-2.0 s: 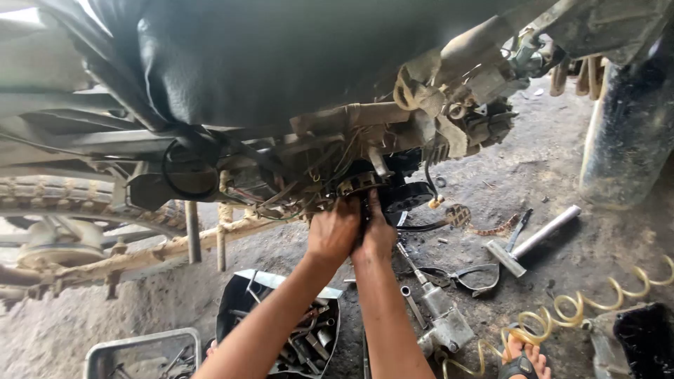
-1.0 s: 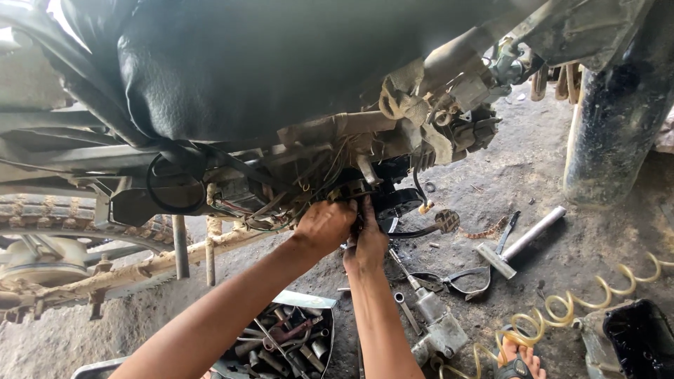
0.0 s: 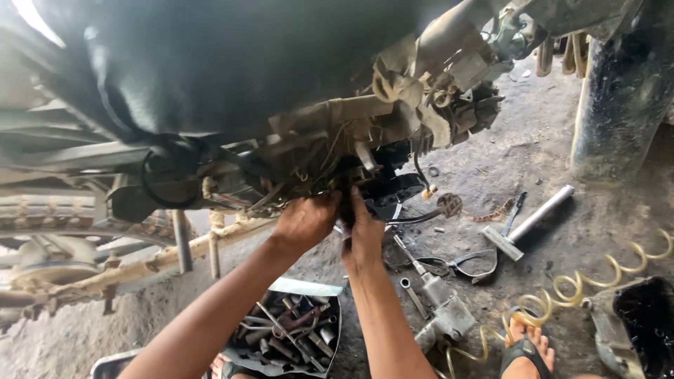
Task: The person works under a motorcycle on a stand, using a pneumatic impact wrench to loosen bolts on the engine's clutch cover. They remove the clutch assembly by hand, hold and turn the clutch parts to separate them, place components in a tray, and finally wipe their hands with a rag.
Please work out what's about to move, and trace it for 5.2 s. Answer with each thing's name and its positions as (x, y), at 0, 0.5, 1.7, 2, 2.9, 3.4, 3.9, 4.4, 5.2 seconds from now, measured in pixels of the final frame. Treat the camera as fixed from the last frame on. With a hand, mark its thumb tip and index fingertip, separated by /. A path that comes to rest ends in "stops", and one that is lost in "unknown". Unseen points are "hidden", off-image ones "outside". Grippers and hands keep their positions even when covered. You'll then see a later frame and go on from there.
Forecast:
clutch lifter plate with springs and bolts: (345, 211) (360, 225) (365, 229) (368, 237) hidden hidden (339, 273) (262, 336) outside
left hand: (330, 211)/(336, 197) (343, 239)/(347, 234) (352, 204)/(368, 191) (349, 220)/(365, 205) (359, 210)/(376, 196) (362, 210)/(365, 199) (328, 275)/(332, 265) (267, 351)/(261, 312) outside/(205, 377)
right hand: (356, 195)/(350, 195) (375, 209)/(361, 203) (374, 213)/(368, 209) (380, 214)/(371, 206) (343, 261)/(347, 256) (344, 251)/(344, 256) (352, 240)/(331, 246) (266, 297)/(247, 319) outside

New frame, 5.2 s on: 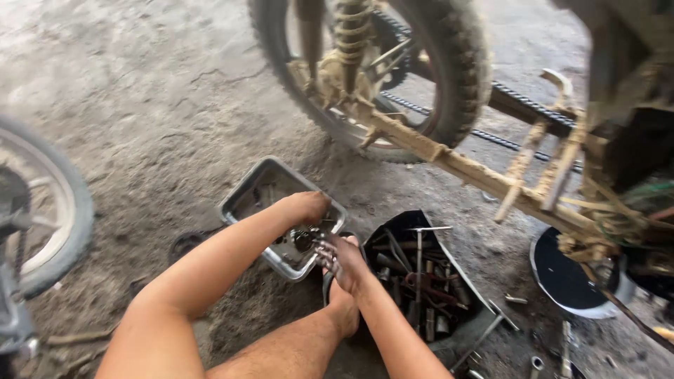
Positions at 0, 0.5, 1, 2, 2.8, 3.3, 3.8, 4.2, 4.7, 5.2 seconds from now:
clutch lifter plate with springs and bolts: (313, 239) (322, 193) stops
small dark round clutch part: hidden hidden (621, 294) (646, 299) (621, 277) (597, 314) hidden hidden hidden hidden
left hand: (316, 220)/(322, 213) (494, 317)/(484, 308) (623, 306)/(613, 294) (659, 287)/(653, 296) (626, 265)/(625, 276) (617, 331)/(617, 325) (338, 224)/(347, 222) (437, 262)/(445, 258) (497, 312)/(492, 304) (497, 298)/(495, 293)
right hand: (330, 233)/(322, 236) outside outside outside outside outside outside (665, 289)/(657, 292) (651, 267)/(652, 280) (661, 271)/(659, 293)

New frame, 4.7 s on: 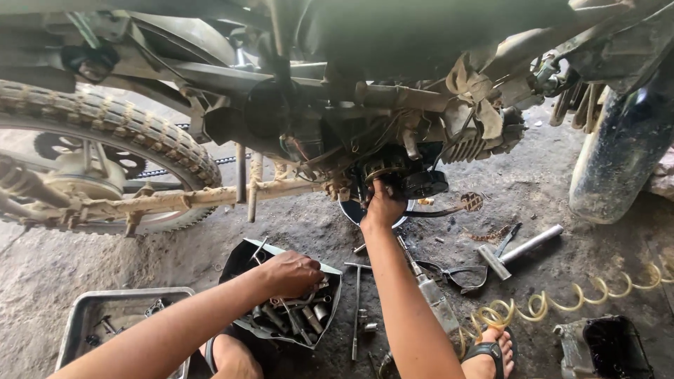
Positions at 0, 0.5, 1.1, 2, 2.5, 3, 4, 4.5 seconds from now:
left hand: (317, 286)/(313, 282) (328, 270)/(326, 267) (331, 271)/(327, 270) (323, 276)/(322, 273) (323, 277)/(325, 277) (369, 275)/(369, 275) (392, 238)/(382, 234) (361, 246)/(362, 248)
right hand: (374, 176)/(382, 183) (378, 175)/(387, 189) (378, 175)/(387, 187) (376, 173)/(379, 184) (381, 189)/(385, 194) (450, 271)/(443, 278) unknown

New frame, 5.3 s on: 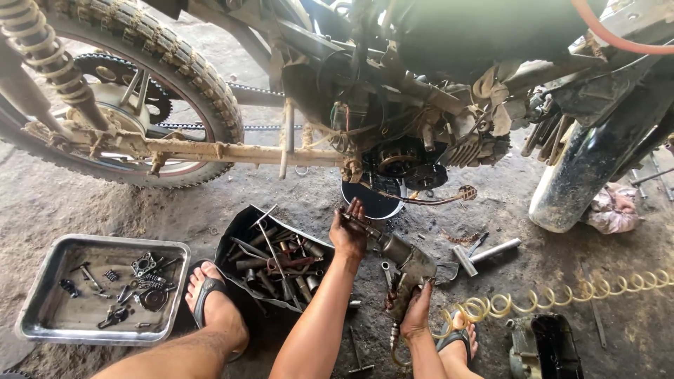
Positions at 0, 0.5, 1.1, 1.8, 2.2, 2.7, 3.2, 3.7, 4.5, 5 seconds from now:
pneumatic impact wrench: (409, 261) (412, 257) (381, 260) (372, 232) (370, 232) (374, 230) (376, 226) (381, 221) (379, 225) (378, 227)
left hand: (335, 211)/(347, 203) (340, 200)/(341, 201) (367, 197)/(367, 185) (363, 184)/(373, 177) (366, 184)/(377, 175) (366, 178)/(376, 171) (364, 180)/(377, 172) (368, 177)/(383, 177) (368, 177)/(382, 177) (371, 186)/(375, 178)
right hand: (430, 282)/(414, 270) (396, 277)/(398, 271) (367, 276)/(377, 266) (366, 257)/(367, 256) (369, 255)/(369, 260) (367, 253)/(369, 256) (366, 251)/(368, 254) (371, 246)/(372, 249) (367, 250)/(371, 249) (366, 251)/(373, 246)

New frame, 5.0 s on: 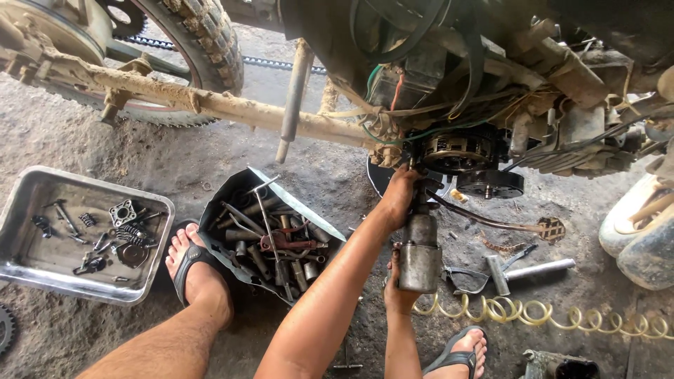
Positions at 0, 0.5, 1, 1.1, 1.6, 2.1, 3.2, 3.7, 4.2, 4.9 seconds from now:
pneumatic impact wrench: (419, 256) (417, 261) (448, 276) (454, 278) (478, 298) (481, 302) (457, 294) (451, 264) stops
left hand: (417, 174)/(423, 164) (417, 186)/(416, 161) (401, 191)/(396, 180) (398, 191)/(402, 189) (423, 206)/(423, 201) (434, 212)/(430, 208) (441, 199)/(444, 192) (446, 181)/(451, 175) (439, 179)/(435, 183) (442, 181)/(441, 181)
right hand: (392, 253)/(401, 247) (390, 259)/(394, 255) (424, 282)/(417, 279) (434, 287)/(428, 283) (459, 308)/(448, 310) (463, 314)/(451, 310) (427, 291)/(422, 291) (420, 258)/(416, 257) stops

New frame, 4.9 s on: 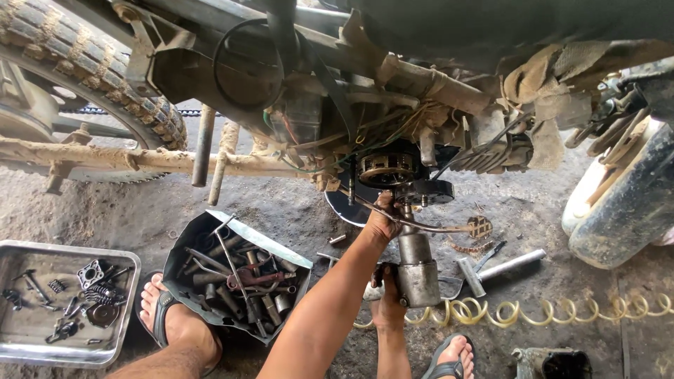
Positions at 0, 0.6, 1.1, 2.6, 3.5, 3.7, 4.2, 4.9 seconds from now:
pneumatic impact wrench: (417, 272) (417, 272) (412, 271) (433, 286) (386, 273) (382, 272) (364, 293) (426, 300)
left hand: (394, 191)/(394, 190) (394, 193)/(393, 194) (394, 187)/(405, 188) (378, 207)/(382, 202) (270, 213)/(277, 213) (194, 256)/(190, 256) (300, 277)/(303, 265) (307, 271)/(316, 268)
right hand: (385, 270)/(382, 272) (385, 270)/(382, 270) (383, 271)/(381, 272) (418, 299)/(409, 297) (383, 290)/(372, 294) (373, 292)/(366, 295) (357, 316)/(351, 314) (413, 319)/(404, 316)

